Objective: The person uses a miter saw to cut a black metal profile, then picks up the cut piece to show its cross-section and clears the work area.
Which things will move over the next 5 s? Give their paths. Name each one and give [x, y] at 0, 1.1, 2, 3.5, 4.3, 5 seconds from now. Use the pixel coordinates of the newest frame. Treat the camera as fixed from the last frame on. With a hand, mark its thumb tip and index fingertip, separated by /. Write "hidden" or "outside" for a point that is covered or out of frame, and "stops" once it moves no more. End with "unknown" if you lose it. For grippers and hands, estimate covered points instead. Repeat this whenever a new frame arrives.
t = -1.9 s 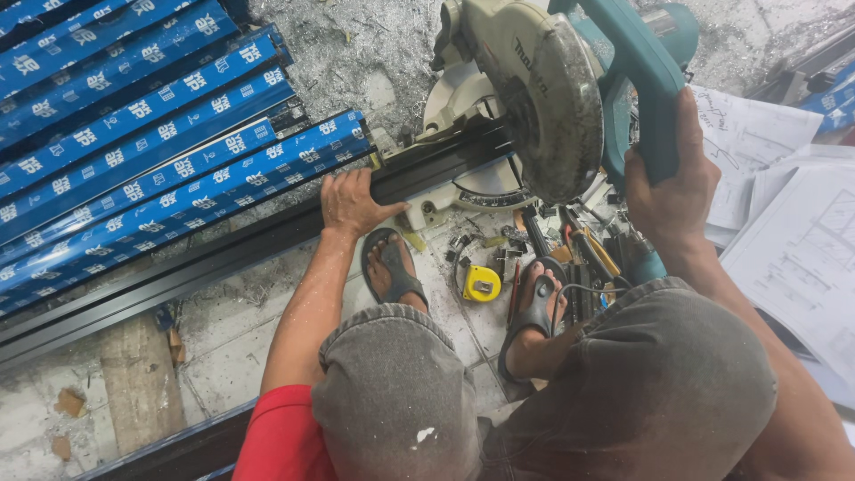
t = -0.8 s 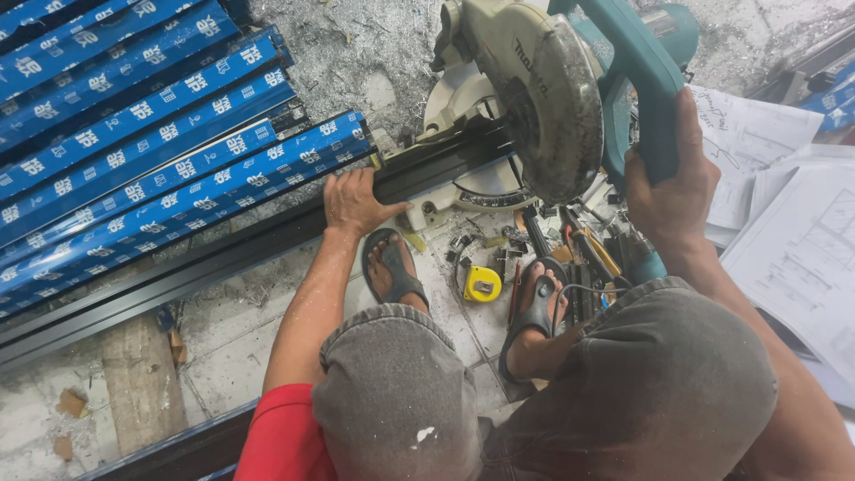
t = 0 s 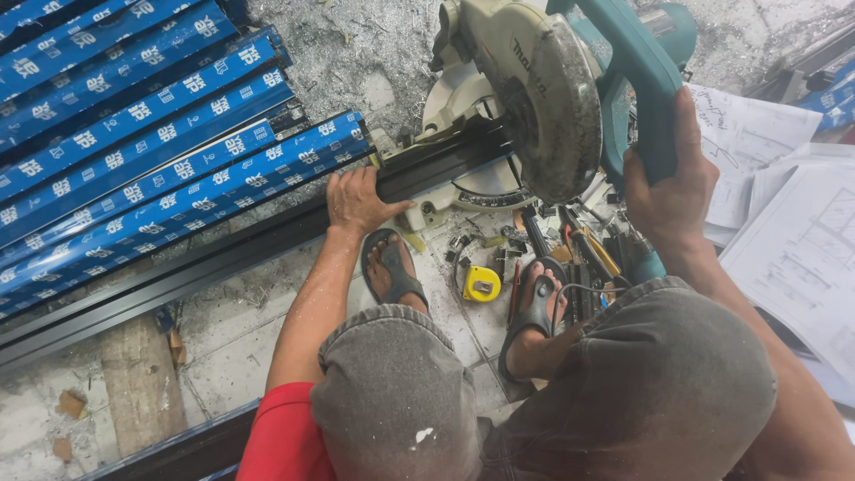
left hand: [415, 205]/[373, 171] [418, 203]/[377, 170] [422, 201]/[379, 166] [407, 208]/[366, 175] [398, 212]/[366, 171] [400, 211]/[368, 172]

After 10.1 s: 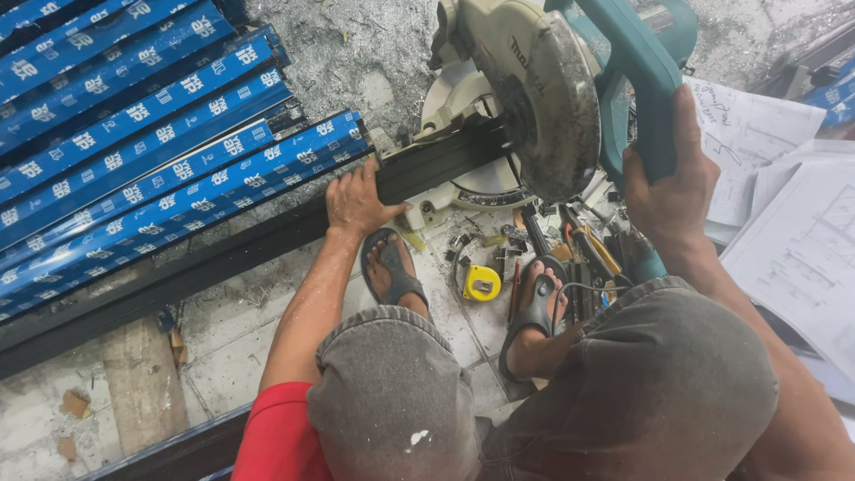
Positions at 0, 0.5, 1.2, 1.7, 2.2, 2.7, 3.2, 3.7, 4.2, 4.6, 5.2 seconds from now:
long black metal profile: [256, 244] [258, 244] [257, 243] [258, 243] [259, 243] [260, 244] [259, 243] [243, 264] [263, 246] [268, 237] [276, 225]
miter saw with teal handle: [573, 88] [574, 88] [573, 88] [574, 87] [574, 87] [574, 89] [585, 69] [588, 58] [561, 65] stops
left hand: [410, 207]/[370, 157] [413, 207]/[373, 153] [418, 205]/[376, 152] [421, 203]/[377, 146] [423, 203]/[377, 143] [425, 202]/[378, 142] [419, 205]/[373, 140] [379, 238]/[339, 201] [415, 220]/[382, 168] [436, 205]/[410, 163] [463, 199]/[436, 148]
right hand: [635, 150]/[688, 89] [636, 151]/[688, 89] [635, 150]/[688, 89] [635, 150]/[687, 89] [636, 149]/[688, 89] [635, 150]/[687, 89] [652, 97]/outside [684, 58]/outside [680, 75]/[712, 110] [506, 275]/[489, 230] [496, 207]/[485, 152]

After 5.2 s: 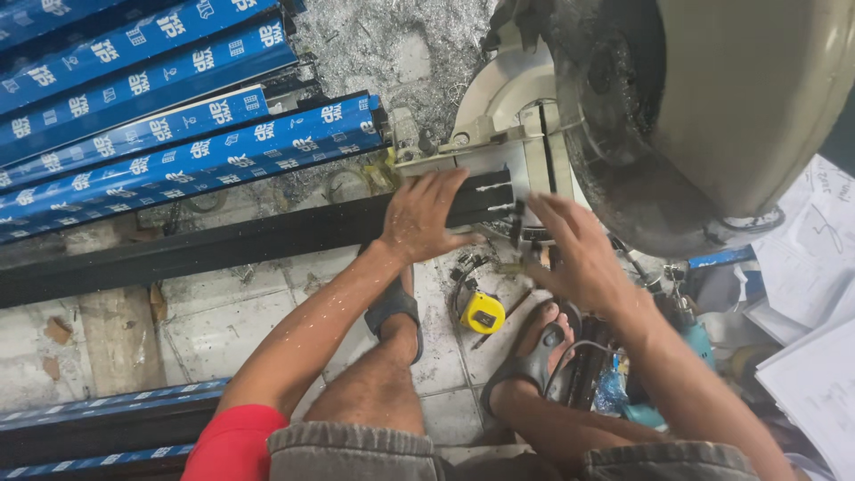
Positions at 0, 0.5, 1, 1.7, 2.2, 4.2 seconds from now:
long black metal profile: [256, 238] [260, 239] [268, 234] [299, 240] [303, 238] [261, 236]
left hand: [486, 242]/[468, 170] [509, 229]/[489, 159] [511, 222]/[495, 158] [514, 219]/[503, 165] [515, 218]/[502, 166] [427, 226]/[393, 165]
right hand: [523, 262]/[526, 199] [506, 227]/[495, 159] [522, 228]/[546, 148] [522, 259]/[557, 199] [533, 254]/[570, 200] outside

